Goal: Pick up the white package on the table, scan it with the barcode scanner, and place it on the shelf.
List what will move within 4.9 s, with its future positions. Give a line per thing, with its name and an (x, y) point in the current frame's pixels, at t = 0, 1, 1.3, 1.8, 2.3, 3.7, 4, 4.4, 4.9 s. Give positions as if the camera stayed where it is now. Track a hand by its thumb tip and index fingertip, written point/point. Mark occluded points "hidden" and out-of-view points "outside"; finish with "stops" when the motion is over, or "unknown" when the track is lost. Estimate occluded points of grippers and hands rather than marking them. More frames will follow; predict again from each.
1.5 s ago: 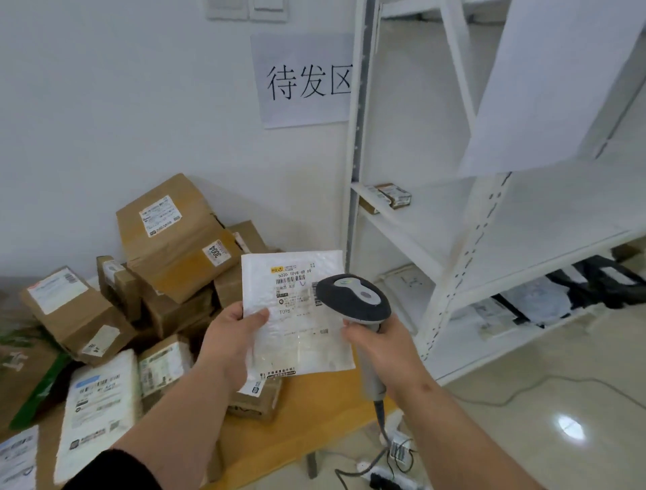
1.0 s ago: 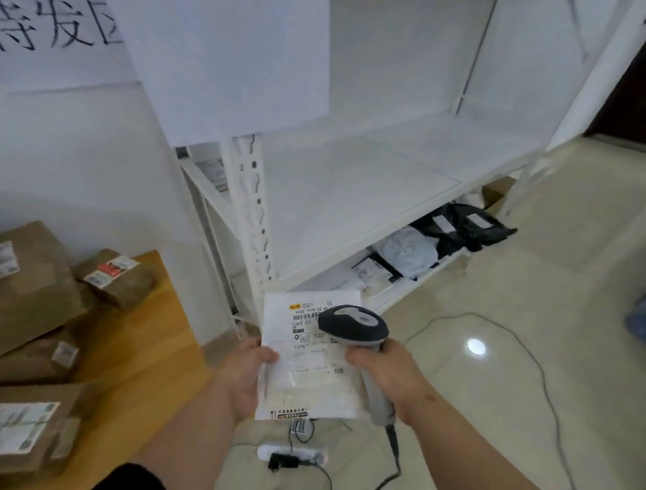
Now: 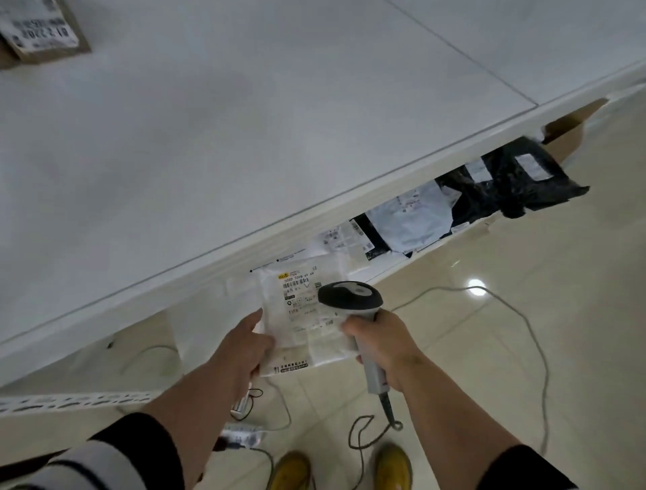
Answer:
gray and black barcode scanner: (358, 317) (371, 267) (345, 279) (327, 292) (309, 296) (323, 293) (333, 314) (290, 372) outside
white package with yellow-logo label: (307, 313) (345, 279) (318, 292) (303, 299) (303, 308) (301, 292) (309, 292) stops
left hand: (272, 346)/(261, 310) (308, 283)/(296, 282) (303, 302)/(290, 297) (300, 316)/(288, 294) (296, 316)/(291, 283) (306, 320)/(294, 290) (297, 333)/(281, 307) (244, 409)/(214, 375) outside
right hand: (346, 327)/(346, 326) (366, 273)/(367, 279) (340, 286)/(340, 288) (322, 294)/(326, 297) (311, 301)/(303, 288) (325, 306)/(325, 306) (333, 331)/(333, 331) (289, 395)/(287, 392) outside

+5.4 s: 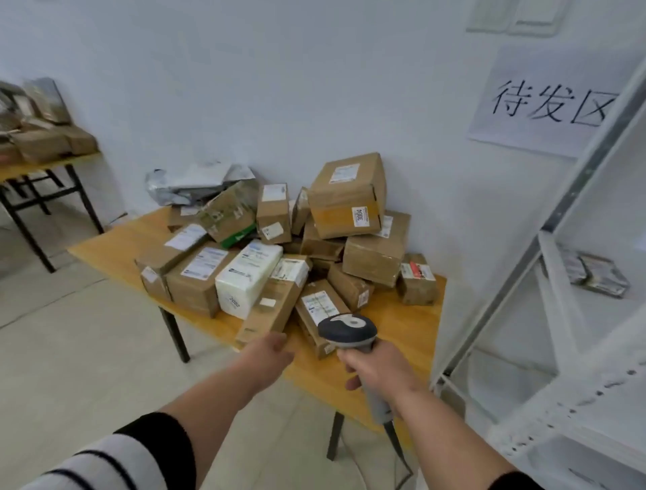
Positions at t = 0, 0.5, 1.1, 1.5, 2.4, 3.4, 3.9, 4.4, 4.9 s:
gray and black barcode scanner: (355, 346) (299, 250) (232, 183) (215, 156) (232, 155) (317, 180) (315, 182) (313, 185) (330, 211)
translucent white package with red-logo label: (205, 174) (205, 174) (205, 174) (204, 170) (214, 158) (301, 205) (306, 210) (311, 217) (325, 237)
left hand: (294, 345)/(284, 331) (252, 257)/(245, 255) (176, 185)/(175, 190) (182, 168)/(172, 170) (197, 163)/(198, 150) (276, 193)/(276, 192) (279, 195)/(282, 195) (285, 199)/(288, 199) (299, 216)/(303, 216)
right hand: (338, 350)/(342, 357) (286, 250)/(289, 258) (217, 178)/(221, 186) (201, 148)/(209, 161) (221, 152)/(226, 157) (301, 184)/(310, 195) (303, 185)/(307, 196) (306, 189)/(303, 196) (316, 213)/(318, 227)

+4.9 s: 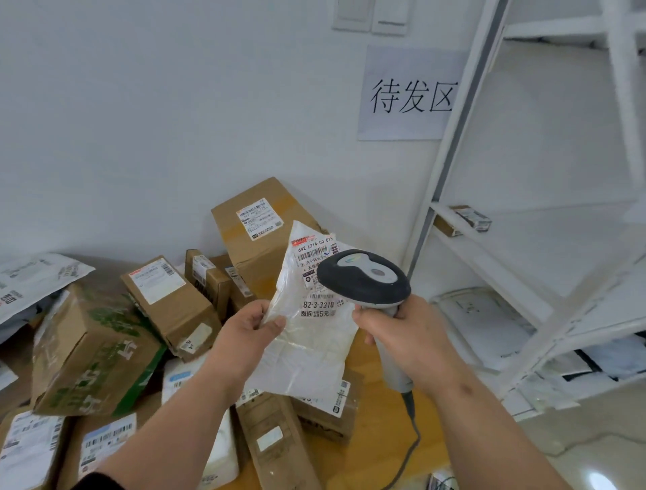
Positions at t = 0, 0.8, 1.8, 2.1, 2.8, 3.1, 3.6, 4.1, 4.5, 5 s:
gray and black barcode scanner: (372, 302) outside outside outside (560, 389) (517, 370) (499, 364) (478, 359) (481, 354) (522, 349)
translucent white package with red-logo label: (310, 315) outside (601, 399) (610, 414) (528, 398) (484, 373) (454, 359) (445, 338) (437, 335) (437, 333)
left hand: (283, 315)/(288, 312) (643, 434)/(639, 431) (580, 382)/(577, 387) (591, 407)/(593, 409) (513, 400)/(491, 392) (478, 377)/(472, 372) (475, 380)/(461, 368) (468, 369)/(454, 358) (464, 361)/(449, 350) (504, 365)/(492, 347)
right hand: (356, 314)/(367, 332) outside outside outside (558, 393)/(548, 394) (514, 372)/(513, 376) (493, 363)/(497, 367) (474, 360)/(468, 362) (477, 355)/(473, 355) (514, 347)/(517, 354)

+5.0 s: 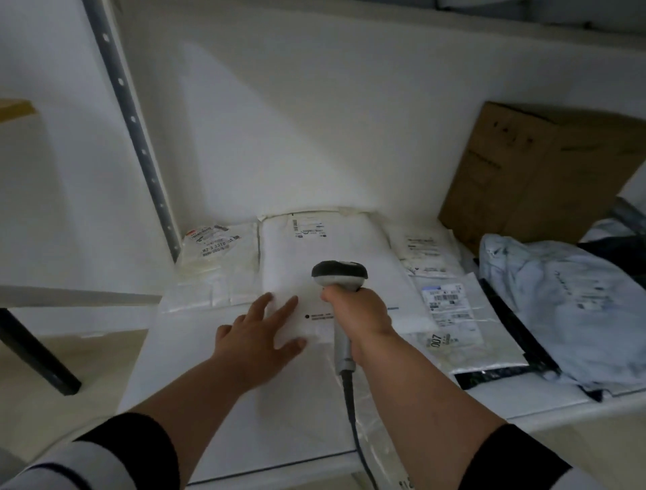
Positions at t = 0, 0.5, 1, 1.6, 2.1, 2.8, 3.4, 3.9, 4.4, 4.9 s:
gray and black barcode scanner: (341, 295) (358, 318) (438, 325) (457, 389) (450, 369) (401, 304) (467, 315) (482, 327) stops
white package with yellow-logo label: (376, 429) (376, 429) (410, 415) (380, 413) (376, 404) (392, 394) stops
flat white package with blue label marked 007: (464, 323) (464, 323) (464, 323) (464, 323) (464, 323) (474, 302) (488, 340) stops
small flat black package with white label: (515, 338) (515, 338) (515, 338) (515, 338) (515, 338) (515, 338) (495, 354) (535, 334) (562, 339) (541, 312)
left hand: (303, 336)/(295, 294) (299, 336)/(290, 299) (399, 407)/(378, 357) (351, 380)/(364, 345) (388, 366)/(360, 337) (411, 350)/(406, 340) (478, 348)/(459, 336) (491, 360)/(471, 352) (493, 360)/(476, 356) (486, 364)/(470, 356)
right hand: (323, 290)/(325, 306) (343, 316)/(342, 322) (420, 322)/(416, 325) (438, 389)/(439, 391) (427, 364)/(430, 369) (430, 309)/(429, 325) (478, 359)/(503, 304) (516, 352)/(509, 315) (510, 337)/(497, 332) (477, 315)/(471, 320)

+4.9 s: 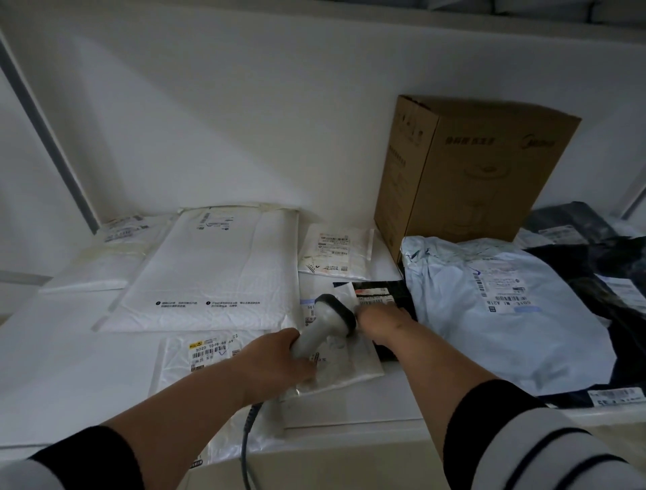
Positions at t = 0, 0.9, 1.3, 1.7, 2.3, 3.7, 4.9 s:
gray and black barcode scanner: (323, 326) (311, 315) (307, 313) (306, 311) (308, 299) (239, 317) (282, 313)
white package with yellow-logo label: (215, 389) (215, 389) (215, 389) (215, 389) (215, 389) (229, 391) (340, 363)
small cream-white padded package: (336, 251) (336, 251) (336, 247) (352, 244) (350, 240) (345, 236) (345, 236)
left hand: (317, 364)/(309, 355) (305, 347)/(296, 345) (303, 343)/(292, 343) (302, 341)/(290, 341) (304, 328)/(294, 329) (254, 343)/(244, 354) (290, 345)/(286, 343)
right hand: (357, 317)/(366, 324) (346, 308)/(344, 284) (334, 279)/(325, 260) (331, 269)/(339, 260) (347, 266)/(347, 259) (244, 384)/(269, 391) (360, 338)/(378, 311)

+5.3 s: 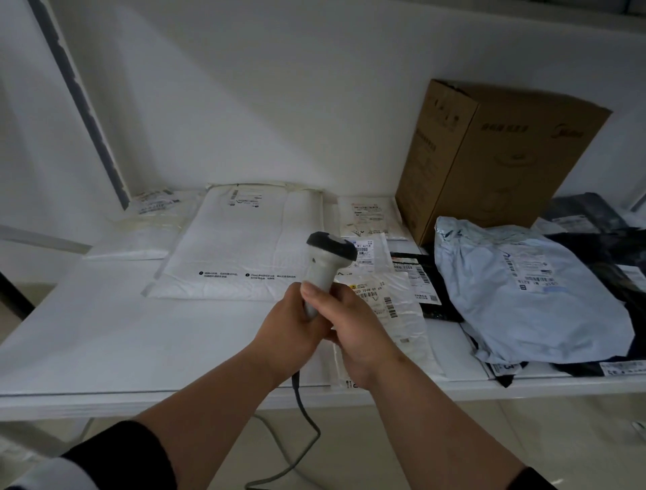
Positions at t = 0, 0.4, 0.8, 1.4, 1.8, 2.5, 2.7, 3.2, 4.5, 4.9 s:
gray and black barcode scanner: (322, 272) (337, 272) (311, 274) hidden hidden hidden hidden hidden hidden hidden
left hand: (330, 308)/(323, 301) (329, 317)/(321, 294) (237, 284)/(249, 268) unknown
right hand: (293, 285)/(301, 290) (306, 273)/(308, 276) (261, 308)/(278, 290) unknown

